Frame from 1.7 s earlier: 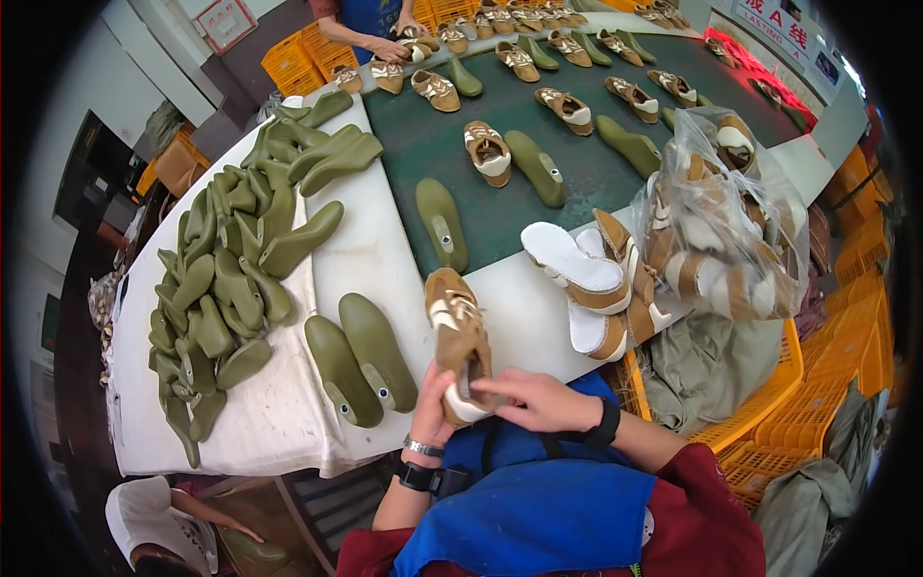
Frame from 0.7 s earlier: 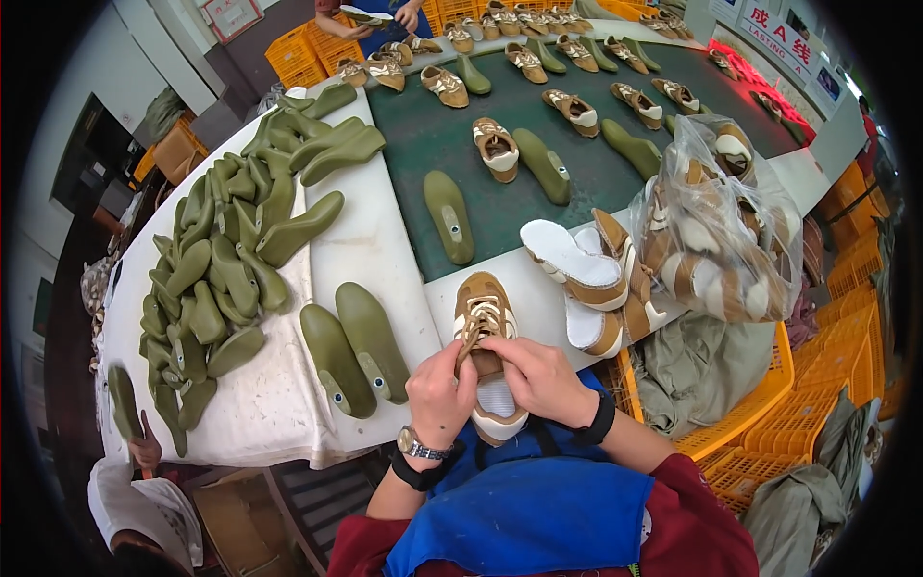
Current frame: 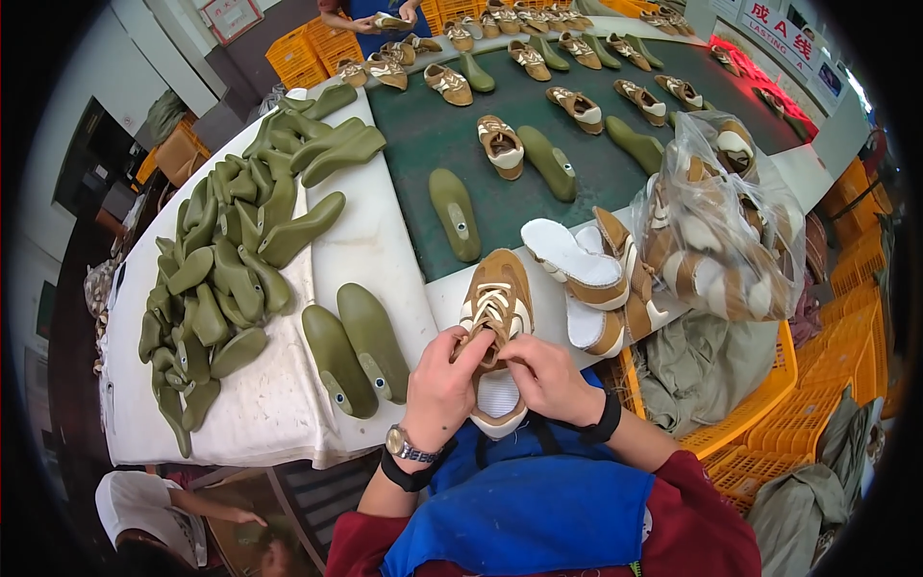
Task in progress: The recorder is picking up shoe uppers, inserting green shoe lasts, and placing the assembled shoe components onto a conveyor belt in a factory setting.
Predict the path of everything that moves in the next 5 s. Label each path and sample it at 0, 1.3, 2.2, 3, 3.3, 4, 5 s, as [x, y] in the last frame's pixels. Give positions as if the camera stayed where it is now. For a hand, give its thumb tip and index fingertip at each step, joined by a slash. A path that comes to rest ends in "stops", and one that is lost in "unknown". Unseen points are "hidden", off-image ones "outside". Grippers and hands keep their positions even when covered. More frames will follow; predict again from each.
brown and white shoe upper: [496, 339] [488, 329] [414, 163] [438, 148] stops
brown and white shoe upper: [573, 261] [573, 261] [573, 261] [573, 262] [540, 327] [505, 336] [506, 334]
left hand: [471, 362]/[486, 335] [478, 407]/[470, 391] [422, 198]/[413, 188] [586, 312]/[612, 273] [535, 411]/[533, 397] [481, 368]/[477, 350] [476, 368]/[494, 338]
right hand: [512, 366]/[501, 358] [506, 369]/[500, 335] [521, 385]/[518, 378] [531, 387]/[524, 379] [552, 344]/[528, 335] [517, 362]/[509, 339] [521, 365]/[518, 331]

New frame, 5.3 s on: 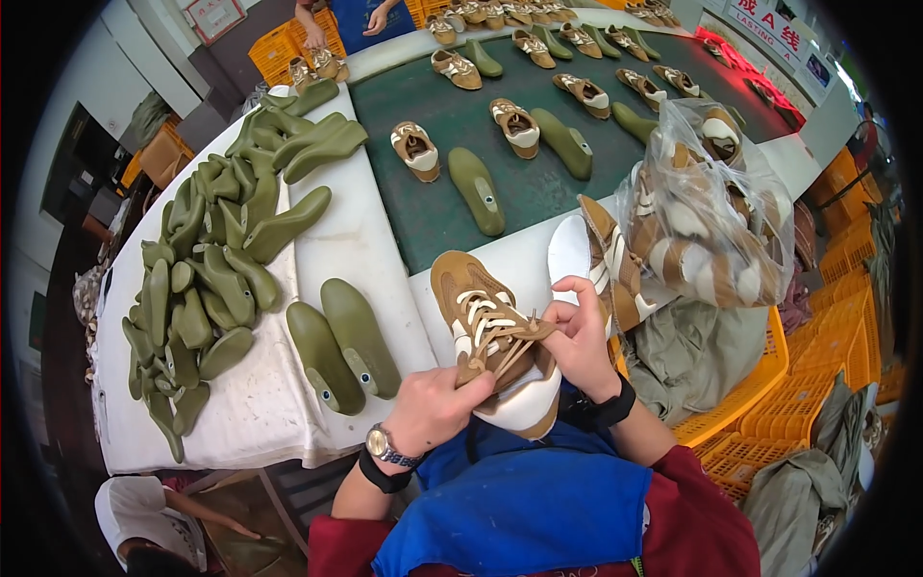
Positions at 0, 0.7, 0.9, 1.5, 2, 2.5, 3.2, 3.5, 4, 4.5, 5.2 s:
brown and white shoe upper: [493, 340] [482, 313] stops
green shoe last: [361, 336] [361, 336] [358, 331] [400, 309] [401, 308] [400, 310] [399, 310] [399, 311] [413, 234] [409, 212] [415, 212]
left hand: [466, 383]/[487, 373] [385, 361]/[355, 321] [369, 368]/[338, 339] [419, 342]/[398, 315] [420, 340]/[398, 313] [420, 341]/[398, 314] [419, 342]/[397, 314] [419, 343]/[396, 315] [411, 246]/[396, 227] [416, 222]/[397, 203] [487, 380]/[478, 355]
right hand: [531, 333]/[547, 291] [501, 343]/[496, 304] [502, 351]/[505, 308] [501, 355]/[504, 322] stops

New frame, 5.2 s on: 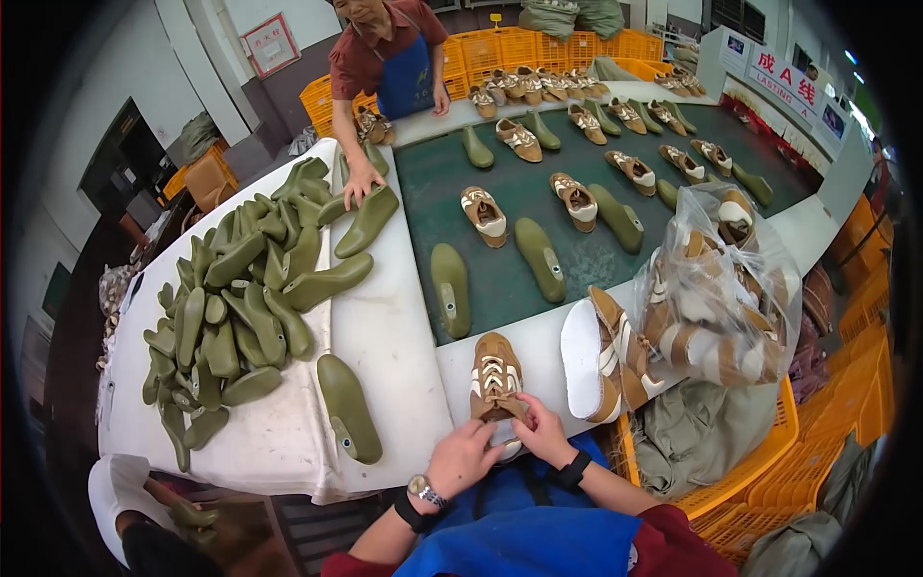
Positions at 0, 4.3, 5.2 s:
left hand: [501, 446]/[495, 423] [420, 552]/[419, 548] [429, 571]/[426, 567]
right hand: [512, 423]/[516, 397] outside [640, 568]/[635, 569]

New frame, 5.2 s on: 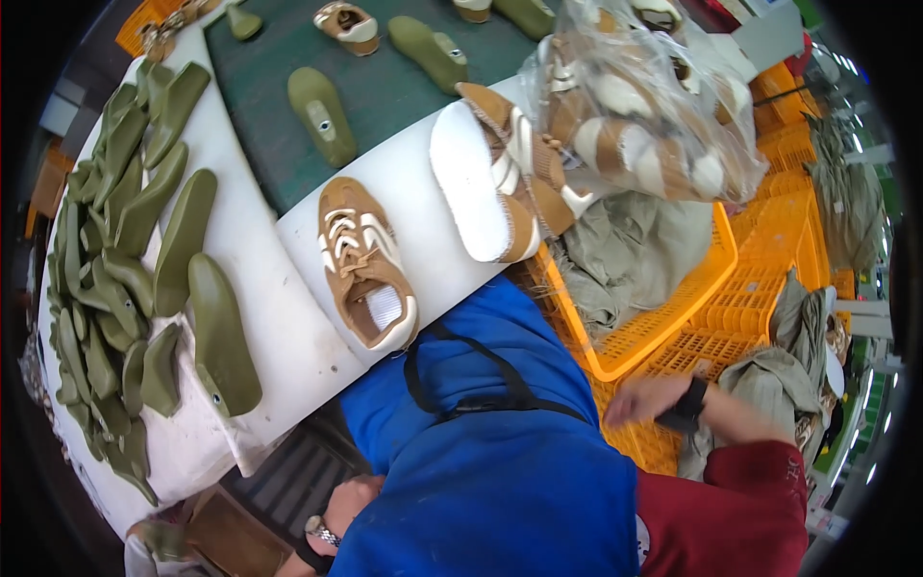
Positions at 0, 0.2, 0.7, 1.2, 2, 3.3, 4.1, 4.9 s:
brown and white shoe upper: [365, 264] [365, 264] [365, 264] [355, 275] [338, 228] [253, 63] [253, 63] [252, 75]
green shoe last: [322, 115] [322, 115] [322, 115] [322, 115] [322, 115] [322, 115] [343, 101] [333, 83]
green shoe last: [222, 333] [222, 333] [222, 333] [212, 341] [191, 363] stops
left hand: [389, 501]/[385, 494] [380, 468]/[379, 443] [274, 377]/[251, 350] [246, 380]/[207, 355] [379, 326]/[350, 297] [300, 174]/[291, 140] [349, 123]/[362, 114] [272, 113]/[258, 102]
right hand: [612, 430]/[605, 429] [669, 234]/[651, 230] outside [424, 314]/[407, 297] [391, 320]/[377, 291] [409, 313]/[401, 304] [403, 318]/[398, 308] [405, 327]/[399, 310]

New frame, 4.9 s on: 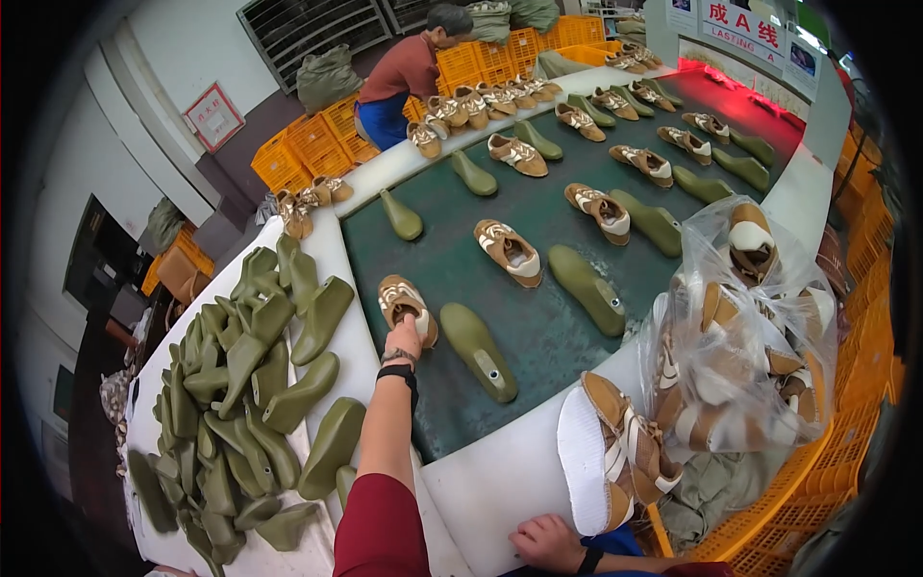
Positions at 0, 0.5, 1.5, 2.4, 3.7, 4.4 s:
brown and white shoe upper: [407, 310] [405, 312] [403, 332] stops
green shoe last: [345, 483] [355, 492] [375, 506] [386, 496] [444, 444] [439, 456]
green shoe last: [332, 447] [332, 447] [332, 447] [332, 447] [363, 477] [410, 515]
left hand: [426, 337]/[412, 323] [427, 343]/[419, 317] [399, 562]/[360, 535] [425, 543]/[371, 516] [356, 513]/[341, 502] [317, 499]/[290, 476]
right hand: [521, 548]/[519, 537] [521, 541]/[520, 537] [607, 551]/[599, 539] [280, 364]/[275, 349] [427, 466]/[416, 450] [427, 481]/[414, 469]

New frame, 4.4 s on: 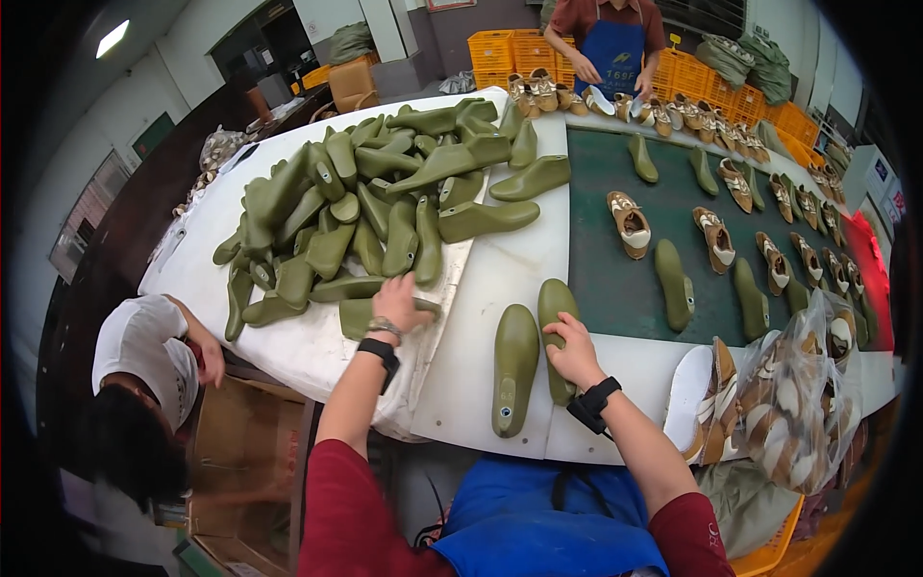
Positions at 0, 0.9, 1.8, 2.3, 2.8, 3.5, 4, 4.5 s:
green shoe last: [384, 316] [468, 358] [493, 313] stops
green shoe last: [428, 241] [428, 241] [423, 221] [423, 305] [429, 344] [455, 327] stops
green shoe last: hidden hidden hidden [427, 237] [427, 237] [433, 240] [430, 243] [413, 327]
left hand: [422, 313]/[415, 279] [484, 362]/[461, 331] [426, 225]/[415, 218] [431, 314]/[438, 296] [409, 374]/[431, 368] [445, 287]/[432, 254] [439, 286]/[418, 241] [387, 323]/[380, 308]

